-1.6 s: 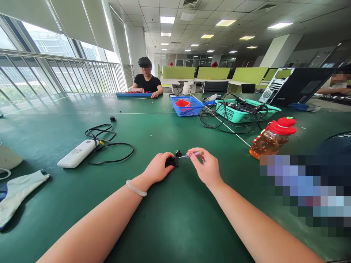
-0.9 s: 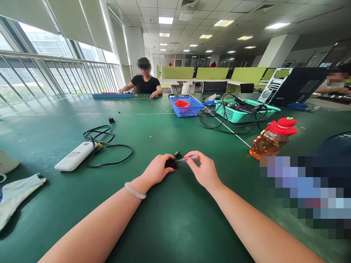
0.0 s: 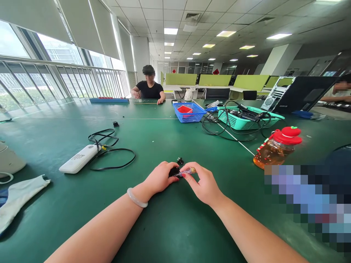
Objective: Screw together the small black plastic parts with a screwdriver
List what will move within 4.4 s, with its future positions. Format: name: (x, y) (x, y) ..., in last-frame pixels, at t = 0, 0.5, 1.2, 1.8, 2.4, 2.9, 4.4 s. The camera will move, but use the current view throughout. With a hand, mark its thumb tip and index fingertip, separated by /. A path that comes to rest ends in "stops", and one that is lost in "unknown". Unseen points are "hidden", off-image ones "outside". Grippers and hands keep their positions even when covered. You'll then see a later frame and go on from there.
small screwdriver: (185, 172) (182, 180) (188, 170) (187, 170) (186, 169) (190, 161) (191, 165)
left hand: (179, 179)/(179, 168) (181, 178)/(180, 170) (178, 176)/(179, 170) (179, 175)/(182, 170) (178, 172)/(184, 165) (164, 163)/(172, 156) (177, 173)/(178, 167)
right hand: (185, 173)/(182, 172) (182, 179)/(177, 180) (188, 171)/(184, 171) (187, 170)/(183, 169) (185, 170)/(182, 169) (192, 163)/(189, 159) (194, 163)/(191, 159)

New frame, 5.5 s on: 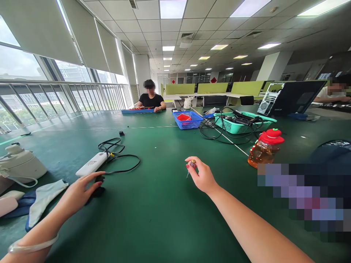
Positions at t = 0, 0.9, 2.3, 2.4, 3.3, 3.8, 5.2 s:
black plastic housing: (99, 180) (88, 194) (82, 194) hidden hidden hidden hidden
black plastic housing: (99, 192) (99, 192) (99, 192) (99, 192) (97, 191) (96, 189) (178, 171)
left hand: (102, 181)/(105, 174) (95, 185)/(99, 181) (91, 190)/(91, 182) (90, 184)/(87, 176) (106, 189)/(107, 184) (103, 188)/(105, 183) (180, 172)/(182, 169)
right hand: (188, 165)/(185, 163) (186, 167)/(183, 165) (187, 168)/(183, 164) (187, 168)/(183, 165) (186, 168)/(182, 165) (186, 168)/(182, 166) (191, 163)/(191, 170)

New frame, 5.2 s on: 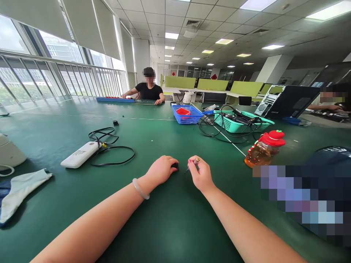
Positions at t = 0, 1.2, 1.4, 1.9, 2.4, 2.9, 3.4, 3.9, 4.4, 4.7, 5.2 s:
small screwdriver: (192, 165) (180, 182) (178, 184) (176, 184) (179, 186) (180, 186) stops
left hand: (177, 168)/(178, 165) (172, 171)/(172, 164) stops
right hand: (190, 160)/(190, 168) (179, 183)/(174, 184) (178, 186)/(172, 187) (176, 186)/(170, 188) (172, 188)/(178, 189) (174, 188)/(178, 189) (175, 182)/(178, 187) stops

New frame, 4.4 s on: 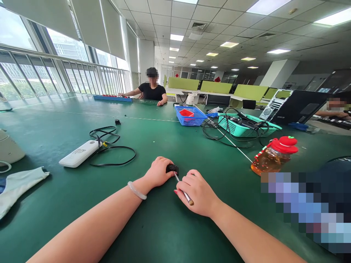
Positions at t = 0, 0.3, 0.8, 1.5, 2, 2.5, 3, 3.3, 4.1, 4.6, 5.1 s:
small screwdriver: (184, 190) (184, 190) (185, 189) (188, 182) (197, 171) (193, 176) (195, 176) (190, 182) (202, 171) (197, 169) (204, 166)
black plastic housing: (172, 169) (172, 169) (172, 168) (171, 168) (171, 169) (173, 171) (173, 170) (175, 174) (176, 173) (176, 172) (181, 176)
small black insert with metal contacts: hidden hidden hidden (175, 164) (183, 164) (183, 164) (183, 164) (183, 164) (183, 164) (184, 164) hidden
left hand: (175, 173)/(174, 167) (175, 174)/(173, 167) (175, 173)/(174, 165) (175, 173)/(173, 166) (176, 174)/(174, 166) (177, 178)/(176, 169) (177, 179)/(176, 168) (179, 184)/(180, 171) (174, 165)/(179, 159) (174, 170)/(181, 166) (188, 185)/(189, 170)
right hand: (178, 188)/(181, 193) (179, 188)/(181, 193) (180, 186)/(181, 192) (183, 181)/(184, 187) (192, 166)/(195, 175) (186, 170)/(189, 179) (191, 169)/(194, 181) (184, 178)/(186, 187) (199, 164)/(199, 172) (192, 165)/(194, 171) (204, 159)/(202, 168)

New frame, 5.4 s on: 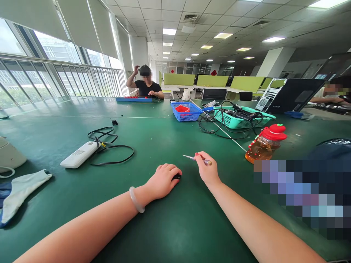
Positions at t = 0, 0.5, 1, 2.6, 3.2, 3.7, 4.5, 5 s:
small screwdriver: (197, 159) (197, 160) (196, 160) (196, 161) (195, 161) (196, 165) (186, 180) (193, 168)
black plastic housing: (176, 176) (93, 184) (64, 192) hidden hidden hidden hidden hidden
black plastic housing: hidden hidden hidden (74, 191) (96, 185) (176, 164) stops
left hand: (177, 179)/(180, 177) (101, 182)/(102, 180) (62, 182)/(67, 178) (74, 189)/(77, 176) (98, 184)/(100, 181) (176, 167)/(179, 158) (175, 167)/(177, 160) (176, 168)/(177, 161)
right hand: (196, 153)/(196, 162) (194, 155)/(194, 163) (194, 155)/(194, 163) (193, 156)/(193, 164) (192, 156)/(193, 164) (190, 161)/(190, 168) (180, 178)/(184, 184) (187, 163)/(188, 173)

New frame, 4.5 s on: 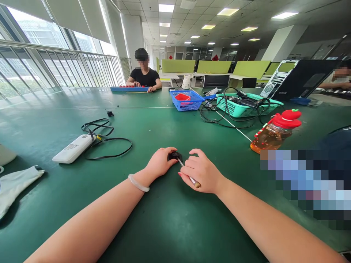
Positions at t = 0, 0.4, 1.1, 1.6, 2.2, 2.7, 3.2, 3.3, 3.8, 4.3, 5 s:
small screwdriver: (189, 173) (196, 160) (195, 163) (196, 161) (199, 157) (199, 158) (196, 165) (200, 160) (202, 155) (204, 148) (198, 151)
small black insert with metal contacts: hidden hidden hidden (177, 151) (188, 149) (188, 149) (188, 149) (188, 149) (188, 149) (188, 149) (178, 151)
left hand: (175, 160)/(177, 151) (176, 160)/(178, 153) (177, 160)/(178, 154) (176, 160)/(177, 149) (176, 162)/(178, 152) (177, 163)/(179, 151) (179, 166)/(182, 152) (179, 165)/(182, 153) (175, 155)/(179, 146) (174, 154)/(175, 152) (179, 159)/(177, 144)
right hand: (181, 171)/(185, 178) (190, 156)/(190, 166) (190, 158)/(190, 169) (190, 158)/(189, 166) (194, 149)/(193, 161) (194, 148)/(194, 163) (188, 158)/(190, 172) (193, 152)/(193, 167) (199, 146)/(195, 158) (202, 140)/(198, 150) (196, 144)/(193, 154)

